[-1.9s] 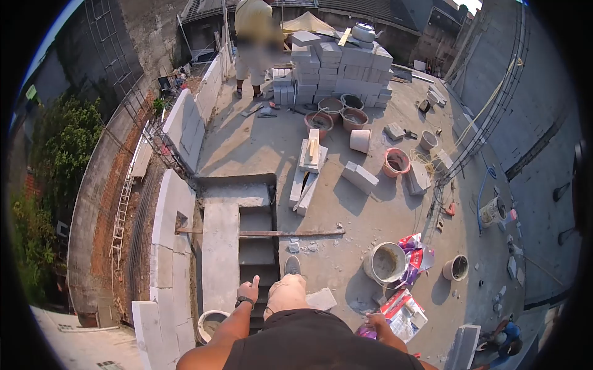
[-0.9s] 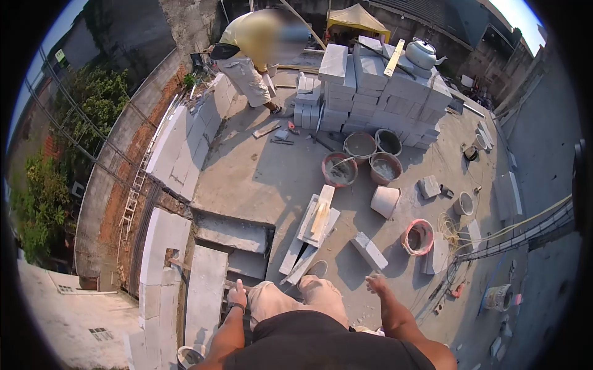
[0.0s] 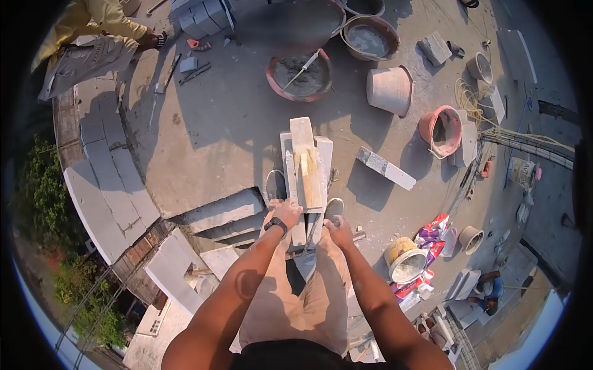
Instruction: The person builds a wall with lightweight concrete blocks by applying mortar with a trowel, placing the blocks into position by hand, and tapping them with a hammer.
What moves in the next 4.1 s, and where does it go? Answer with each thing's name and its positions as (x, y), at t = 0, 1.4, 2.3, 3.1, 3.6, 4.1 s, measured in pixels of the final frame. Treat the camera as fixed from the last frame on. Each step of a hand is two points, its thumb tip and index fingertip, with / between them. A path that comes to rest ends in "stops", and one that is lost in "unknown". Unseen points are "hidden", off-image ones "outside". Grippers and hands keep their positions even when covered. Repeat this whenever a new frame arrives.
short broken concrete block piece: (299, 190) (301, 172) (363, 211) (364, 221) stops
hooked metal bar: hidden hidden (323, 197) (350, 173) (357, 167) (358, 172)
left hand: (301, 209)/(294, 201) (299, 190)/(289, 185) (322, 211)/(314, 201) (353, 189)/(347, 183) (309, 207)/(306, 200) (292, 213)/(287, 207)
right hand: (325, 221)/(336, 215) (308, 191)/(329, 182) (362, 230)/(379, 218) (332, 212)/(336, 205) (344, 197)/(358, 184) (308, 210)/(333, 203)

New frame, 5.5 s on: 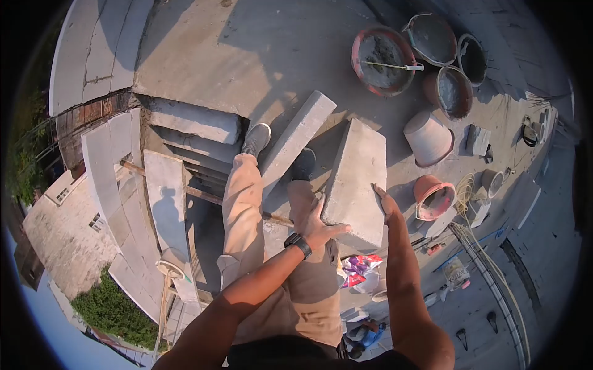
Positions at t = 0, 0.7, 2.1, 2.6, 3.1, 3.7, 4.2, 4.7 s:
large lightweight concrete block: (357, 185) (318, 246) (161, 269) (148, 284) (144, 277) (152, 267) (150, 261) (148, 271)
mortar trowel with wooden handle: hidden hidden (169, 274) (169, 274) (169, 274) (172, 276) (172, 255) (170, 267)
left hand: (350, 228)/(329, 197) (278, 271)/(277, 246) (154, 294)/(154, 292) (149, 292)/(150, 295) (131, 282)/(136, 284) (126, 281)/(132, 279) (127, 281)/(130, 277) (135, 291)/(143, 287)
right hand: (376, 182)/(367, 188) (350, 220)/(353, 223) (176, 256)/(183, 253) (139, 250)/(143, 245) (150, 276)/(151, 269) (173, 280)/(170, 281) (167, 256)/(166, 254) (170, 272)/(171, 269)

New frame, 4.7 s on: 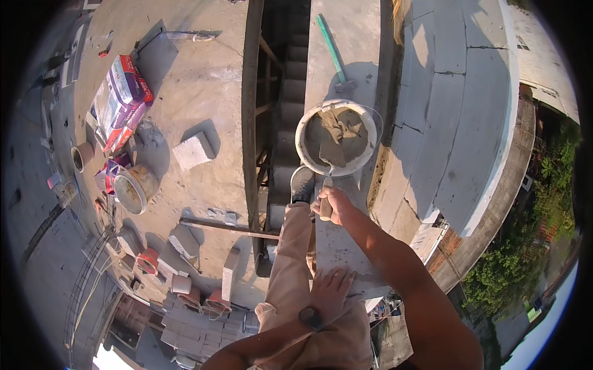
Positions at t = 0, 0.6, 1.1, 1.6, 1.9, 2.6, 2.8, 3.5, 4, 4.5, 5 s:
large lightweight concrete block: (345, 248) (350, 228) (335, 230) (342, 229) (331, 237) (336, 237) (335, 246) (375, 264) (385, 262) (379, 266) (381, 266)
mortar trowel with wooden handle: (329, 173) (299, 165) (284, 180) (311, 160) (276, 187) (253, 205) (257, 193) (399, 255) (363, 280) (360, 252) (352, 246)
left hand: (359, 297)/(353, 273) (357, 298)/(357, 280) (367, 291)/(365, 274) (366, 297)/(366, 278) (363, 296)/(363, 278) (363, 294)/(364, 276) (357, 288)/(359, 272) (367, 285)/(373, 265) (361, 279)/(381, 268) (357, 284)/(377, 270) (359, 290)/(375, 277)
right hand: (318, 192)/(318, 192) (276, 174)/(279, 175) (264, 207)/(270, 207) (295, 174)/(303, 176) (267, 203)/(271, 205) (249, 222)/(254, 225) (268, 224)/(275, 221) (400, 271)/(391, 276) (375, 300)/(371, 292) (372, 273)/(364, 267) (364, 265)/(359, 258)

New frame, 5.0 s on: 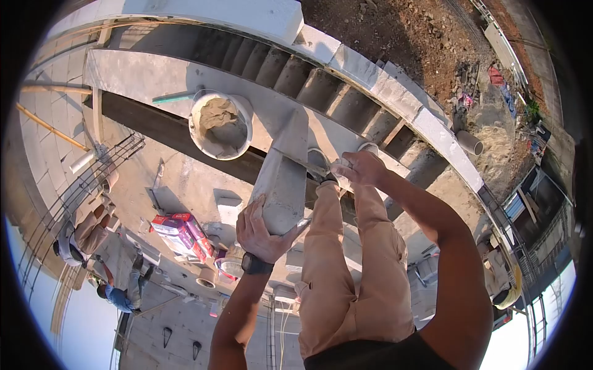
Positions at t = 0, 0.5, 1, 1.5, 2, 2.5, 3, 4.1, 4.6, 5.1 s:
mortar trowel with wooden handle: (309, 166) (303, 142) (303, 149) (310, 124) (311, 127) (309, 128) (309, 122) (302, 197) (307, 148) (313, 119)
left hand: (295, 217)/(265, 199) (283, 220)/(258, 199) (283, 225)/(257, 206) (283, 225)/(254, 208) (285, 229)/(256, 212) (285, 227)/(258, 209) (290, 227)/(257, 209) (287, 216)/(258, 198) (285, 220)/(260, 202) (289, 222)/(261, 205)
right hand: (333, 170)/(343, 162) (324, 147)/(335, 146) (326, 151)/(333, 147) (326, 128)/(334, 127) (330, 133)/(337, 129) (325, 134)/(336, 133) (324, 126)/(333, 125) (335, 201)/(345, 189) (333, 154)/(343, 151) (324, 122)/(337, 121)

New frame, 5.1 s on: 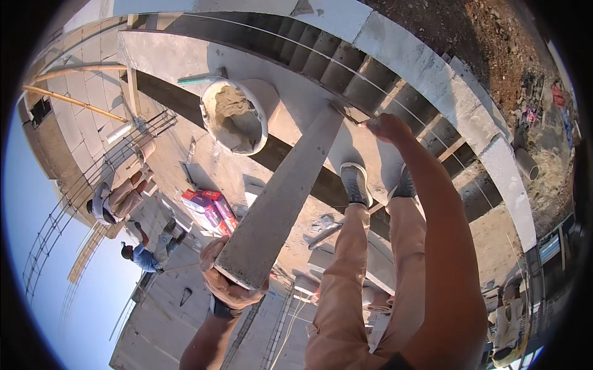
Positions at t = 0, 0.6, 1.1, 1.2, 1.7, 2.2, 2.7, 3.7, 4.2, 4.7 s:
large lightweight concrete block: (278, 199) (233, 231) (239, 214) (240, 210) (258, 202) (256, 202) (244, 209) (252, 243) (256, 239) (256, 232)
mortar trowel with wooden handle: (350, 117) (326, 111) (232, 109) (232, 106) (257, 104) (275, 99) (239, 122) (379, 49) (436, 80) (421, 66)
left hand: (263, 269)/(224, 247) (270, 268)/(222, 241) (265, 267)/(240, 237) (253, 262)/(238, 236) (252, 263)/(239, 234) (252, 265)/(239, 234) (272, 265)/(245, 235) (264, 260)/(221, 242) (263, 258)/(222, 238) (263, 255)/(221, 239)
right hand: (363, 124)/(381, 123) (357, 147)/(369, 126) (256, 118)/(256, 108) (250, 116)/(248, 105) (275, 110)/(274, 102) (299, 108)/(294, 101) (263, 134)/(262, 114) (408, 102)/(418, 69) (458, 140)/(461, 108) (440, 121)/(441, 89)

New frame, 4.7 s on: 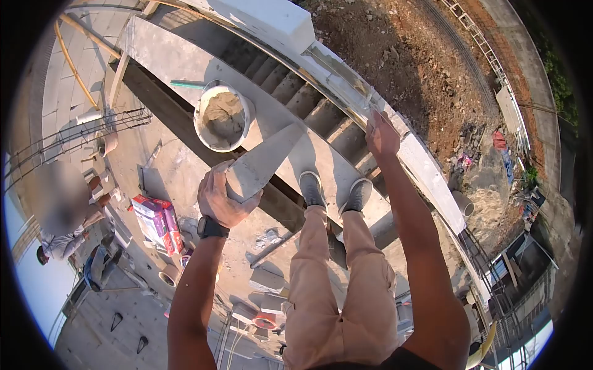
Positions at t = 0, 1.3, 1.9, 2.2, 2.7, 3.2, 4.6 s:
large lightweight concrete block: (259, 165) (260, 164) (263, 165) (265, 165) (266, 165) (236, 167) (237, 166)
mortar trowel with wooden handle: (362, 94) (342, 81) (361, 105) (373, 118) (372, 136) (333, 130) (238, 113)
left hand: (255, 190)/(234, 164) (257, 191)/(235, 165) (257, 192)/(237, 166) (257, 192)/(237, 166) (256, 192)/(238, 166) (262, 197)/(240, 167) (271, 205)/(252, 170)
right hand: (371, 126)/(373, 107) (346, 103)/(348, 111) (365, 131)/(364, 137) (374, 146)/(372, 151) (370, 162)/(369, 169) (346, 153)/(356, 152) (256, 132)/(268, 128)

